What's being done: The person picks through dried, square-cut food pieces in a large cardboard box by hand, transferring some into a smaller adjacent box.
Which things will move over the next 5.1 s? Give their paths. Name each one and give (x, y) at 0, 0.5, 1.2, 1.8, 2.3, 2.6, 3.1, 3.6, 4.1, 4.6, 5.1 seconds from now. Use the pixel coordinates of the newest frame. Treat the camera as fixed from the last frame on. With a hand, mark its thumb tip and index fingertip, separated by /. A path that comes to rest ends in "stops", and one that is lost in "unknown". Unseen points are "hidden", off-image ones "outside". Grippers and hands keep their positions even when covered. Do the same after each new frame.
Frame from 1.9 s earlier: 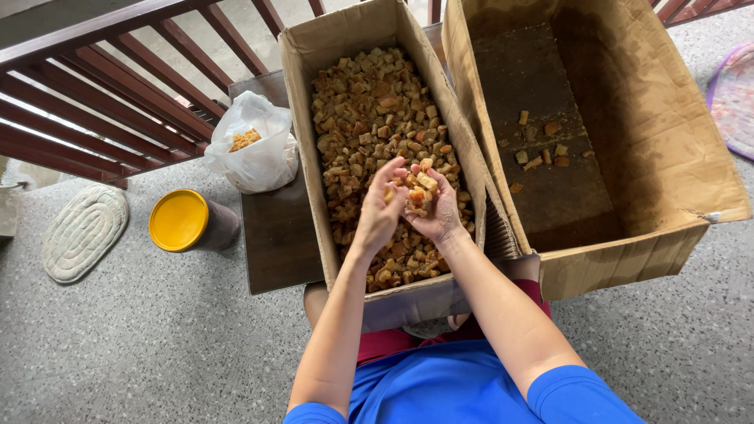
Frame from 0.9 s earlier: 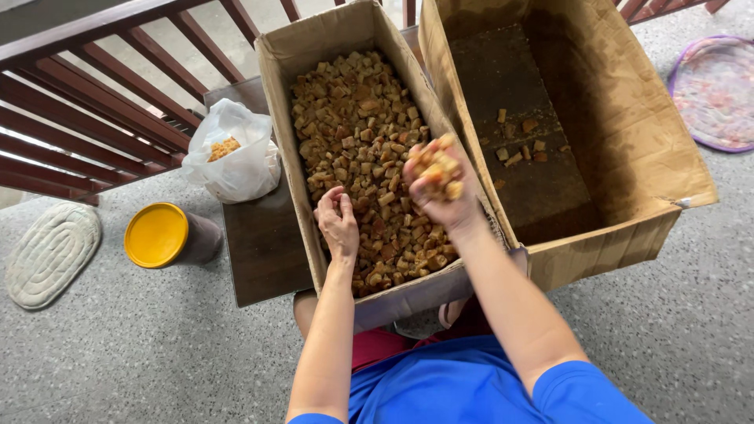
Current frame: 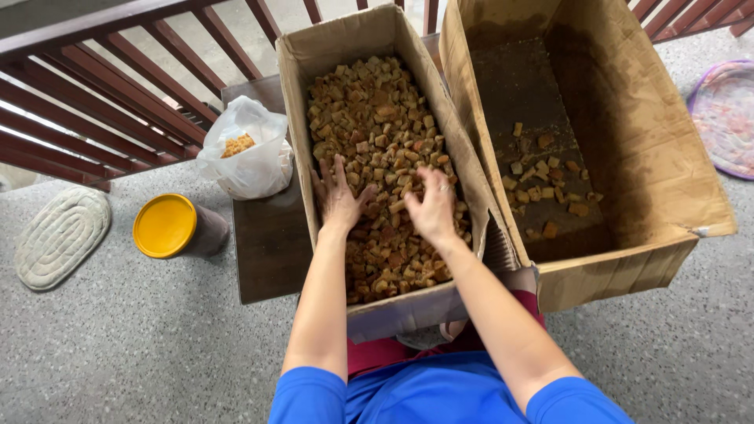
handful of dried food cubes: hidden hidden (412, 205) (413, 197) (411, 201) (409, 202) (394, 213) (400, 209) stops
left hand: (375, 188)/(334, 158) (393, 219)/(363, 198) (385, 235)/(370, 210) (372, 198)/(371, 190) (390, 208)/(386, 188) (352, 198)/(360, 187) (362, 195)/(366, 179) (369, 183)/(377, 168) (381, 198)/(378, 170) (384, 192)/(378, 174) (367, 190)/(370, 184)
right hand: (408, 195)/(422, 168) (399, 204)/(416, 180) (401, 226)/(404, 189) (447, 171)/(408, 165) (456, 170)/(405, 166) (455, 171)/(413, 163) (412, 186)/(396, 183) (425, 174)/(394, 179) (410, 182)/(389, 183) (404, 187)/(386, 193) (408, 184)/(392, 187)

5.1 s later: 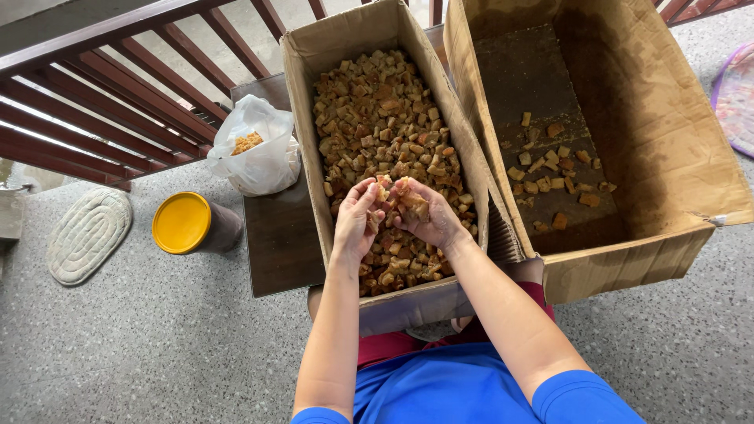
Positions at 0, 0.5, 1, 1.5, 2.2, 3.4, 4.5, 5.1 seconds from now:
handful of dried food cubes: (401, 201) (400, 201) (401, 199) (406, 197) (413, 200) (397, 202) (423, 194) (437, 189)
left hand: (372, 185)/(375, 179) (376, 191)/(384, 176) (390, 199)/(389, 190) (368, 192)/(369, 183) (355, 176)/(367, 180) (381, 188)/(382, 182) (400, 178)/(406, 163) (396, 227)/(382, 198)
right hand: (412, 179)/(397, 182) (415, 174)/(395, 184) (406, 187)/(401, 185) (422, 178)/(413, 170) (432, 175)/(417, 170) (405, 187)/(394, 190) (441, 171)/(423, 169) (450, 173)/(438, 163)

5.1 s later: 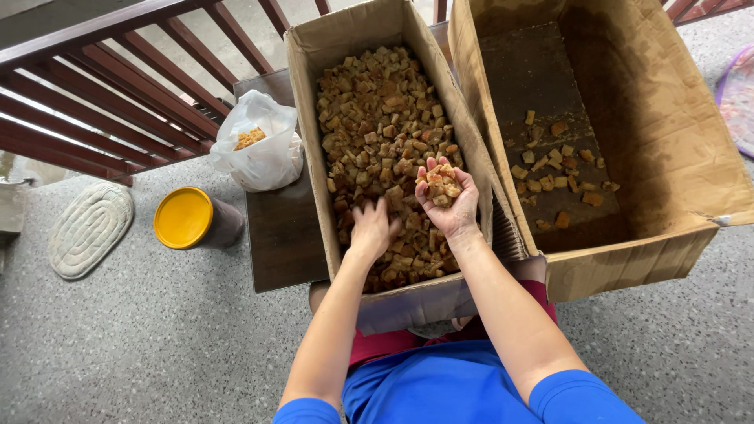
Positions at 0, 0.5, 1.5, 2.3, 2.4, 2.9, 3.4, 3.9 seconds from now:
handful of dried food cubes: (442, 184) (431, 184) (430, 184) (443, 185) (440, 186) (432, 186) (427, 189) (422, 186)
left hand: (400, 222)/(386, 193) (390, 210)/(387, 191) (405, 175)/(409, 158) (411, 239)/(388, 196) (407, 235)/(384, 202) (397, 216)/(396, 202) (384, 154)/(394, 162) (376, 151)/(404, 162)
right hand: (455, 168)/(443, 158) (452, 168)/(433, 158) (447, 166)/(425, 156) (460, 164)/(447, 162) (458, 164)/(445, 162) (450, 165)/(435, 152) (445, 168)/(426, 156) (441, 168)/(419, 157)

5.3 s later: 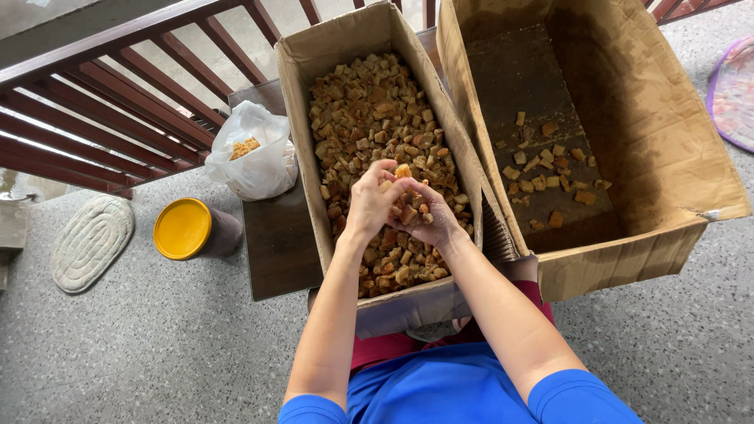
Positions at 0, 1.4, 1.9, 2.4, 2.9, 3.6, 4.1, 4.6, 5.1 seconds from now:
handful of dried food cubes: (409, 200) (413, 194) (416, 194) (415, 193) (416, 191) (568, 150) (552, 196) hidden hidden
handful of dried food cubes: hidden hidden hidden hidden hidden hidden (392, 235) (397, 205) (395, 196)
left hand: (405, 179)/(391, 162) (378, 180)/(384, 167) (395, 182)/(394, 158) (380, 168)/(390, 156) (358, 185)/(355, 167) (362, 269)/(367, 247) (402, 242)/(402, 219) (387, 213)/(381, 172) (379, 200)/(368, 161)
right hand: (414, 177)/(395, 182) (423, 177)/(416, 162) (427, 174)/(405, 169) (431, 169)/(410, 166) (433, 170)/(414, 166) (596, 120)/(575, 121) (470, 149)/(468, 146) (416, 176)/(390, 175) (419, 172)/(389, 169)

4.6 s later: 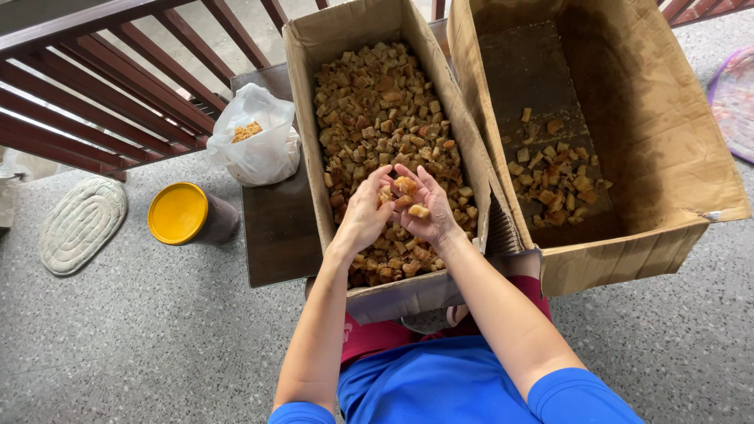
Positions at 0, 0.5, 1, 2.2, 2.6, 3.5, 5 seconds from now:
left hand: (393, 203)/(389, 161) (386, 190)/(376, 150) (397, 190)/(392, 171) (403, 189)/(404, 179) (396, 187)/(394, 167) (385, 179)/(387, 166) (389, 187)/(384, 178)
right hand: (424, 167)/(397, 166) (427, 163)/(397, 159) (409, 173)/(387, 184) (418, 172)/(404, 189) (431, 168)/(405, 166) (416, 170)/(399, 176) (405, 184)/(397, 174)

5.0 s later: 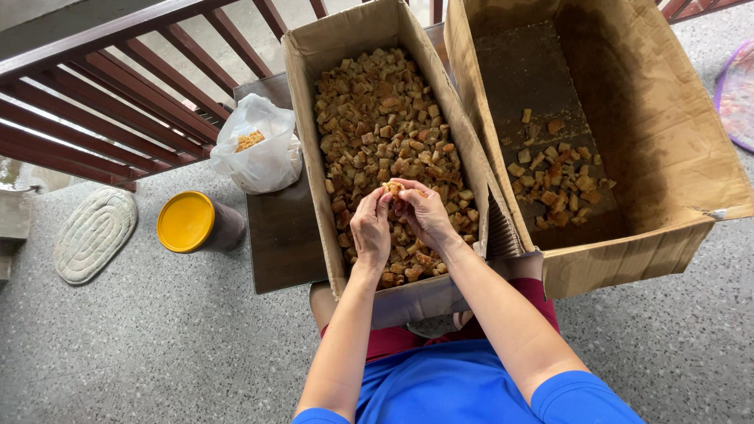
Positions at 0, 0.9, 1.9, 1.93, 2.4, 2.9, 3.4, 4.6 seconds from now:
handful of dried food cubes: (395, 194) (389, 198) (393, 205) (393, 205) (391, 201) (391, 201) (390, 209) (388, 200)
left hand: (386, 195)/(381, 186) (377, 200)/(373, 173) (380, 194)/(378, 192) (381, 194)/(379, 192) (382, 194)/(384, 190) (394, 203)/(384, 182) (386, 211)/(379, 196) (390, 194)/(385, 188)
right hand: (402, 192)/(395, 181) (403, 188)/(392, 184) (387, 202)/(383, 199) (387, 201)/(384, 198) (395, 194)/(388, 195) (401, 188)/(390, 199) (396, 195)/(389, 203) (398, 196)/(393, 196)

